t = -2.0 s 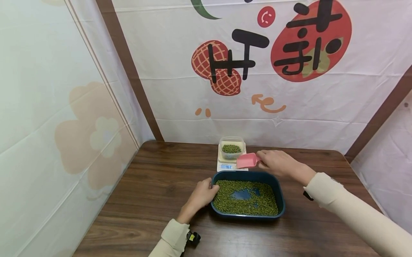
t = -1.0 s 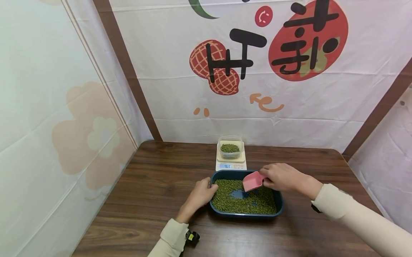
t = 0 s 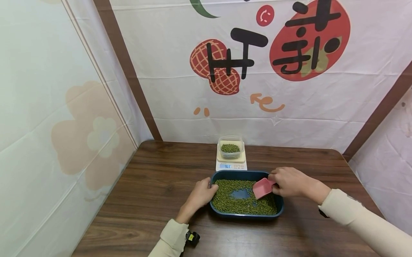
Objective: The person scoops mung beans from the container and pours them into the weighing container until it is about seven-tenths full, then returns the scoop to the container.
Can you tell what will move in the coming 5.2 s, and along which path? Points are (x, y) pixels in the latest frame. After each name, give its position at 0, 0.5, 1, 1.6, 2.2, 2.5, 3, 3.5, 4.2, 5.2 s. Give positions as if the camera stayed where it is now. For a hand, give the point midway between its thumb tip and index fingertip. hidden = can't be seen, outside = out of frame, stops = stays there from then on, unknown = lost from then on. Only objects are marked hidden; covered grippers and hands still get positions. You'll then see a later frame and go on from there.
pink plastic scoop: (263, 188) (261, 190) (257, 191) (253, 192) (253, 194) (251, 194) (250, 194) (246, 194) (241, 194) (235, 196)
right hand: (266, 185) (264, 187) (259, 189) (255, 190) (254, 192) (253, 192) (251, 192) (248, 191) (243, 192) (236, 196)

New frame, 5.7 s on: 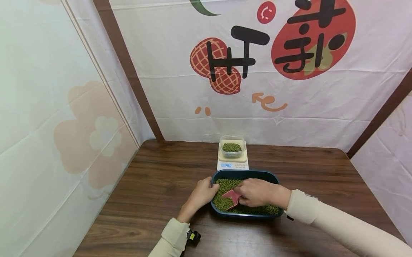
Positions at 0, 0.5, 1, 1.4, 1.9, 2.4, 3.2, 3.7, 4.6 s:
pink plastic scoop: (231, 198) (228, 200) (228, 203) (229, 202) (230, 202) (232, 200) (234, 189) (235, 182) (235, 172)
right hand: (232, 198) (229, 199) (229, 202) (229, 201) (231, 201) (234, 199) (239, 188) (240, 182) (239, 172)

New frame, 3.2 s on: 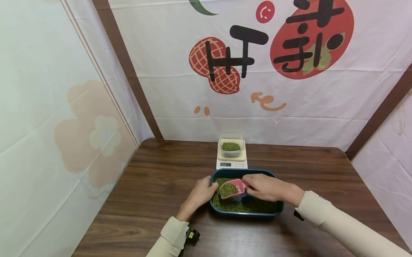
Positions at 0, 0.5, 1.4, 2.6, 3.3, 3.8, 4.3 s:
pink plastic scoop: (233, 188) (234, 182) (234, 171) (238, 155) (240, 148) (240, 144) (241, 142)
right hand: (238, 188) (239, 181) (238, 172) (240, 158) (243, 152) (243, 147) (242, 145)

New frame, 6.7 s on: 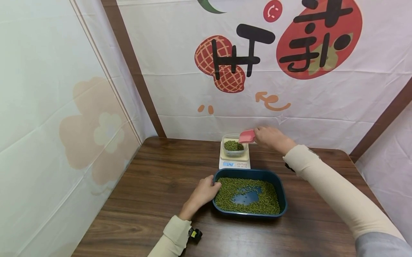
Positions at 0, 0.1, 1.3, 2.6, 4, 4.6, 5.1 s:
pink plastic scoop: (247, 136) (248, 136) (254, 146) (258, 169) (264, 180) (260, 181) (254, 181)
right hand: (248, 137) (249, 138) (257, 149) (262, 170) (264, 179) (260, 180) (254, 179)

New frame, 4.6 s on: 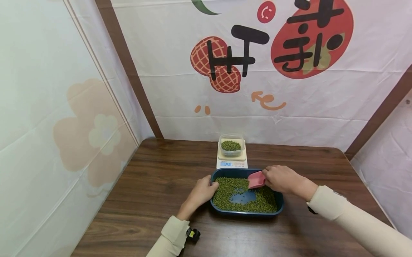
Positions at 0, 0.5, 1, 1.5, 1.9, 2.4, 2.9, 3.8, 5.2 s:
pink plastic scoop: (257, 180) (251, 180) (246, 180) (242, 180) (238, 180) (233, 181) (228, 181) (226, 183) (230, 180)
right hand: (256, 178) (251, 178) (245, 179) (241, 179) (238, 180) (232, 180) (226, 179) (227, 183) (235, 182)

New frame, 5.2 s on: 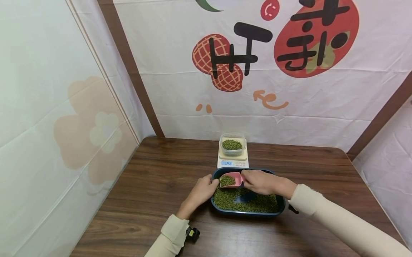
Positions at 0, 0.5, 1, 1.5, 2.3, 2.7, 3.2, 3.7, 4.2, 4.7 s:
pink plastic scoop: (231, 180) (233, 178) (234, 174) (234, 169) (236, 161) (237, 155) (238, 150) (240, 146) (242, 144) (243, 143)
right hand: (236, 182) (238, 180) (239, 176) (239, 172) (241, 164) (241, 158) (241, 153) (243, 150) (244, 147) (244, 145)

